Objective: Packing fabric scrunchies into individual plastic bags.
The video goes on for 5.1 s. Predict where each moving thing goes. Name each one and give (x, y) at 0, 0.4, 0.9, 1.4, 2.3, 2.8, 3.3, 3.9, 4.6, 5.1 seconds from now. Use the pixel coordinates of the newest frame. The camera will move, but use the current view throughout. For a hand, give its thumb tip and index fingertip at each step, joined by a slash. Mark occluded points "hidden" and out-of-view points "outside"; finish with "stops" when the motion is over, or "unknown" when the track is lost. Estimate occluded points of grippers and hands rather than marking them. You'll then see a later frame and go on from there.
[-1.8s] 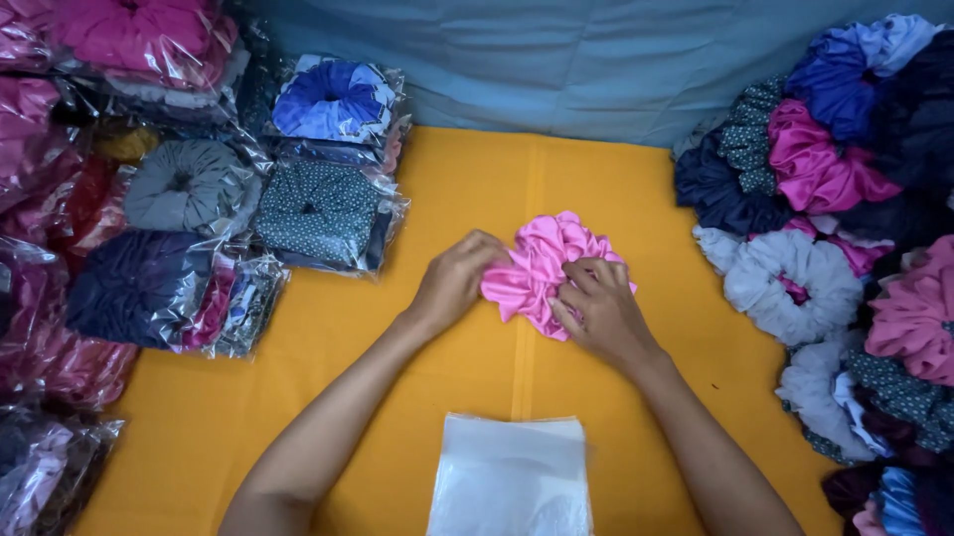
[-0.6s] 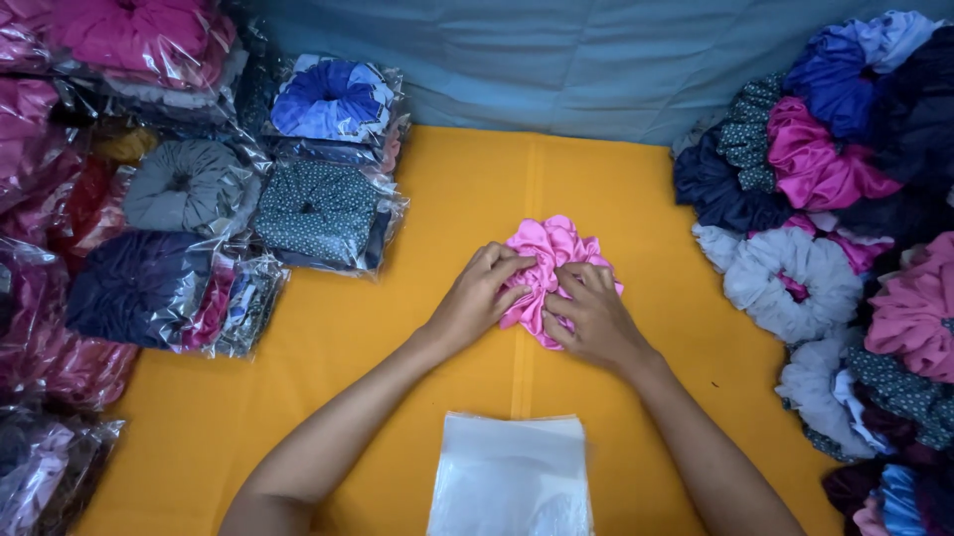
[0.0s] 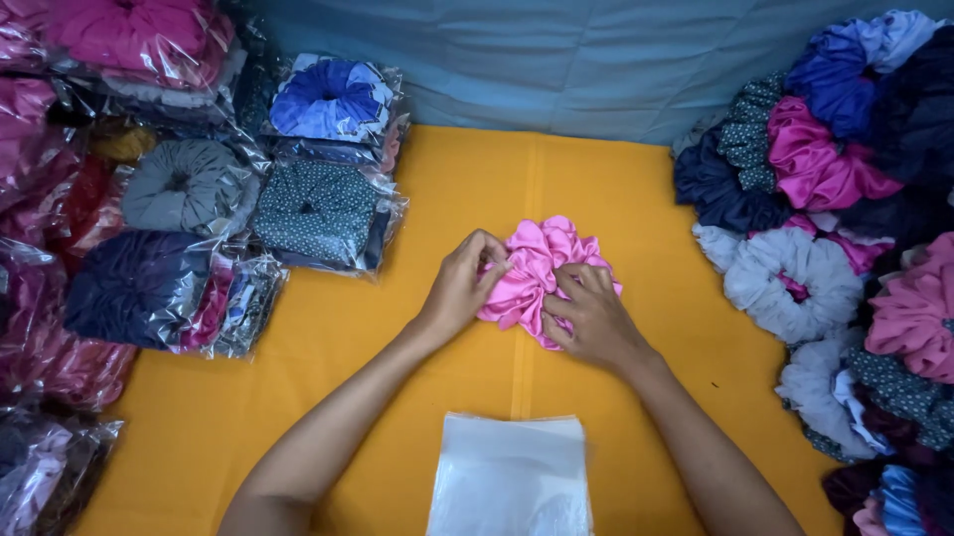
pink satin scrunchie: (549, 277) (549, 277) (549, 278) (550, 277) (564, 272) (560, 273) (560, 268) (565, 268) (559, 266) (570, 267)
left hand: (512, 268)/(506, 257) (507, 275)/(518, 271) (504, 272)/(515, 254) (515, 279)/(507, 266) (506, 285)/(537, 270) (520, 276)/(518, 261) (489, 256)/(489, 258) (532, 281)/(522, 267) (481, 231)/(479, 229) (507, 287)/(523, 270)
right hand: (548, 318)/(546, 309) (548, 317)/(547, 307) (548, 317)/(545, 308) (545, 316)/(545, 308) (564, 281)/(568, 290) (571, 302)/(553, 289) (563, 276)/(577, 278) (564, 308)/(567, 264) (560, 304)/(570, 257) (567, 303)/(576, 255)

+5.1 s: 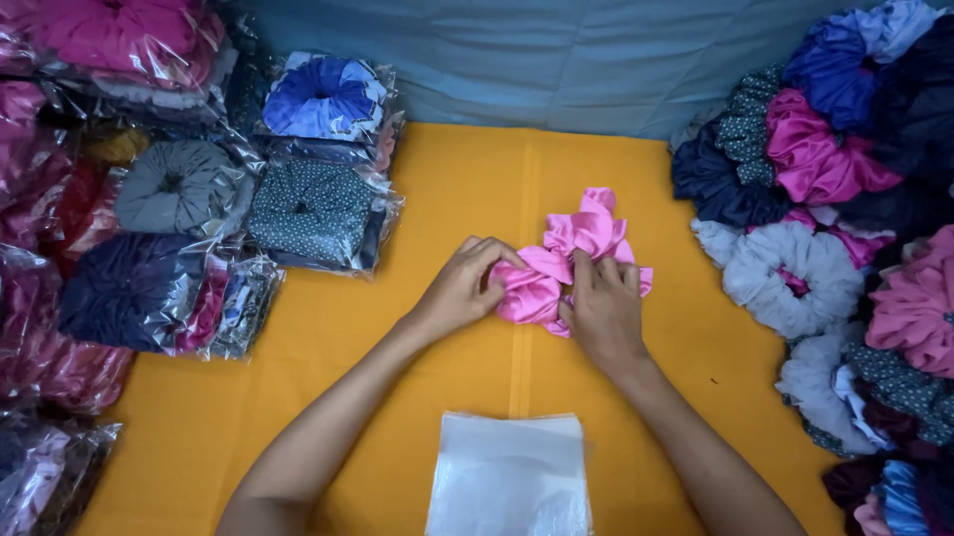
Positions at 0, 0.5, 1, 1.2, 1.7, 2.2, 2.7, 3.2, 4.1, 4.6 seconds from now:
left hand: (504, 286)/(519, 270) (536, 291)/(526, 277) (494, 253)/(490, 239) (503, 273)/(521, 263) (526, 293)/(524, 271) (482, 234)/(476, 227) (509, 271)/(507, 248) (507, 288)/(522, 273) (489, 247)/(484, 244) (520, 266)/(519, 261)
right hand: (564, 301)/(572, 253) (552, 314)/(551, 267) (572, 303)/(575, 252) (569, 308)/(571, 258) (567, 309)/(561, 265) (567, 304)/(564, 255) (571, 307)/(570, 258) (568, 308)/(569, 256) (586, 305)/(561, 264) (586, 302)/(561, 290)

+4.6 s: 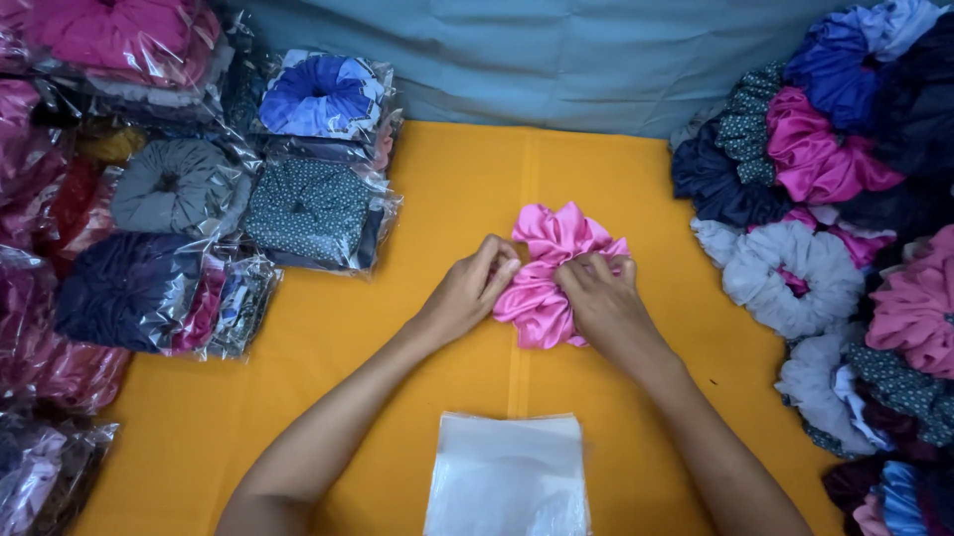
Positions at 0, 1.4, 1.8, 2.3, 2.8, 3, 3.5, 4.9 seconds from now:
left hand: (519, 265)/(518, 260) (534, 284)/(524, 279) (484, 234)/(480, 234) (516, 280)/(512, 245) (506, 254)/(506, 251) (480, 232)/(477, 227) (519, 288)/(520, 265) (547, 309)/(547, 297)
right hand: (585, 300)/(560, 288) (543, 295)/(552, 301) (559, 287)/(581, 265) (561, 297)/(577, 268) (552, 299)/(561, 263) (559, 297)/(569, 253) (564, 302)/(572, 277) (566, 287)/(560, 263)

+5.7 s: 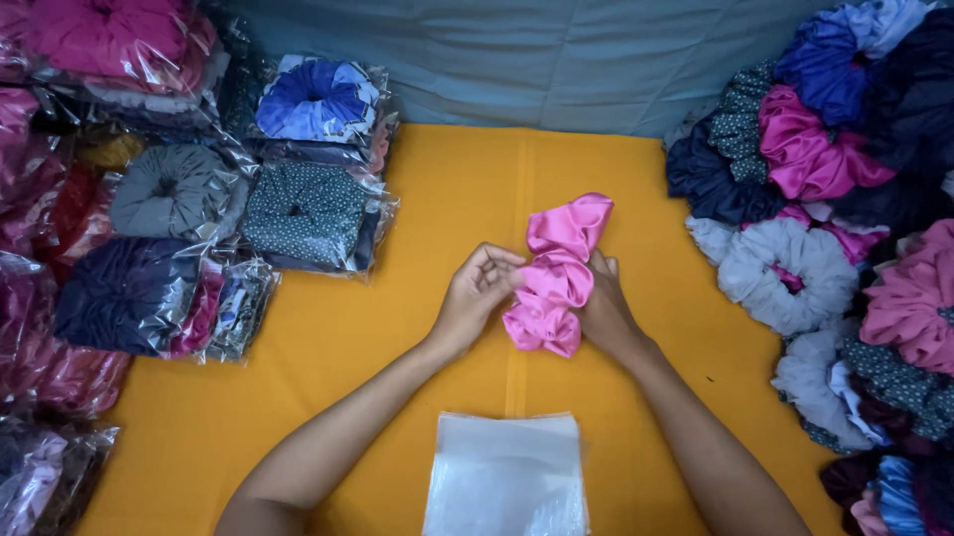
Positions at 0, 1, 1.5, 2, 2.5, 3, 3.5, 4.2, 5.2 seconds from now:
pink satin scrunchie: (558, 274) (551, 274) (549, 275) (555, 280) (553, 289) (559, 289) (556, 284) (550, 296) (555, 297)
left hand: (523, 275)/(519, 257) (513, 263)/(505, 270) (484, 243)/(477, 251) (499, 289)/(526, 265) (524, 287)/(513, 270) (530, 323)/(537, 313) (502, 268)/(507, 281) (538, 304)/(530, 302) (528, 301)/(543, 288)
right hand: (555, 300)/(560, 283) (560, 301)/(556, 269) (569, 298)/(578, 261) (564, 309)/(574, 273) (556, 314)/(568, 286) (558, 315)/(573, 284) (573, 307)/(580, 274) (555, 325)/(561, 289) (557, 316)/(563, 281)

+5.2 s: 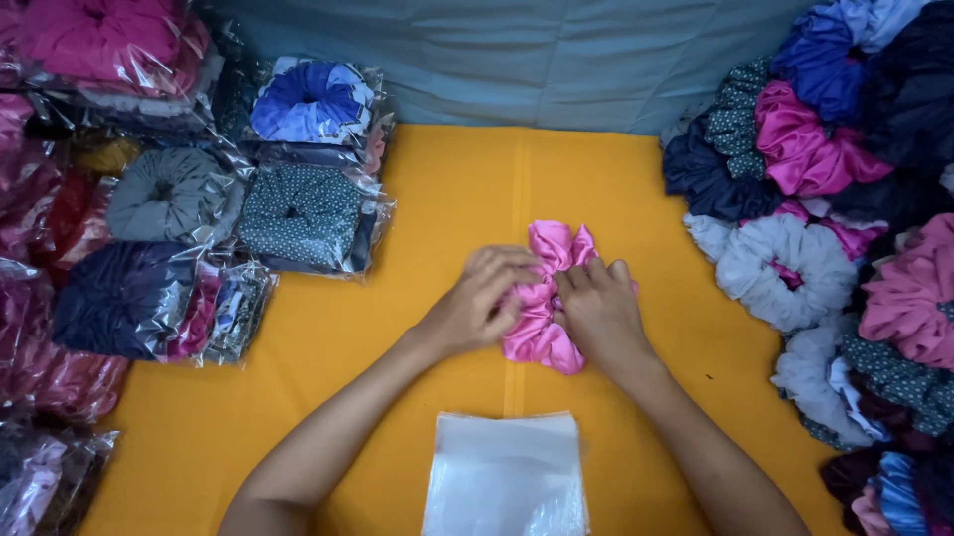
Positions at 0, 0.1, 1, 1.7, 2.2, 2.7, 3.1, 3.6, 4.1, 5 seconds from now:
pink satin scrunchie: (550, 293) (552, 293) (531, 285) stops
left hand: (523, 298)/(537, 285) (546, 314)/(546, 292) (453, 234)/(451, 225) (487, 245)/(481, 247) (492, 255)/(489, 248) (516, 282)/(511, 278) (472, 238)/(467, 243) (485, 261)/(509, 249) (527, 284)/(507, 270) (522, 274)/(500, 267)
right hand: (553, 313)/(559, 278) (552, 314)/(556, 277) (550, 307)/(543, 269) (549, 305)/(541, 271) (555, 310)/(548, 268) (559, 316)/(547, 268) (563, 311)/(543, 261) (561, 313)/(544, 263) (555, 302)/(541, 271) (559, 304)/(535, 274)

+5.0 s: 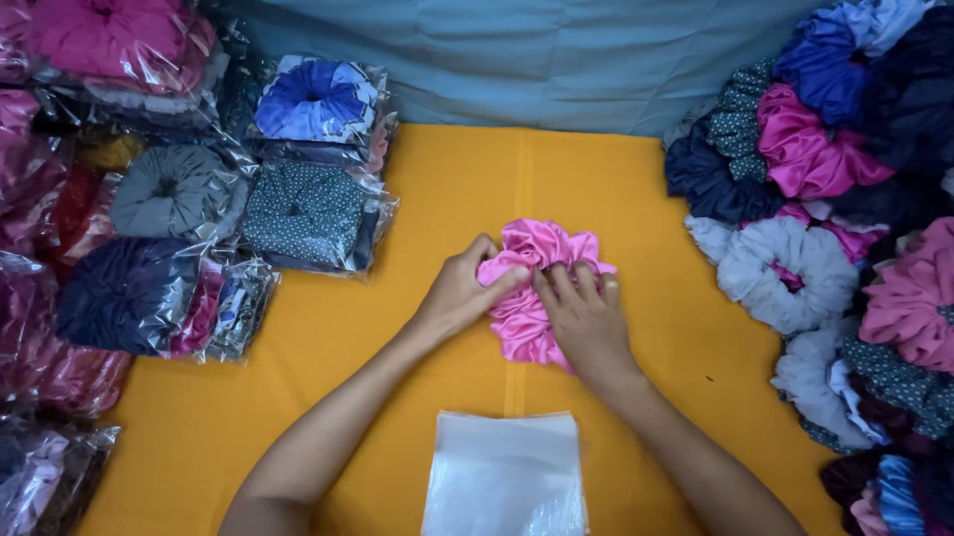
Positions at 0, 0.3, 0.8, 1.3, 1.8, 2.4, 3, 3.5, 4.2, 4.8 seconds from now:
pink satin scrunchie: (538, 284) (536, 285) (537, 283) (542, 284) (553, 270) (559, 262) (557, 260) (546, 270) stops
left hand: (523, 275)/(502, 268) (503, 259)/(504, 250) (486, 246)/(489, 239) (529, 281)/(505, 262) (499, 268)/(490, 268) (522, 312)/(520, 312) (530, 277)/(523, 273) (523, 283)/(517, 266) (519, 269)/(521, 257) (520, 275)/(519, 268)
right hand: (561, 305)/(537, 276) (563, 303)/(536, 270) (569, 299)/(543, 262) (561, 303)/(544, 281) (573, 288)/(567, 270) (570, 288)/(580, 274) (573, 284)/(567, 276) (562, 290)/(551, 278) (566, 292)/(560, 269) (567, 295)/(573, 270)

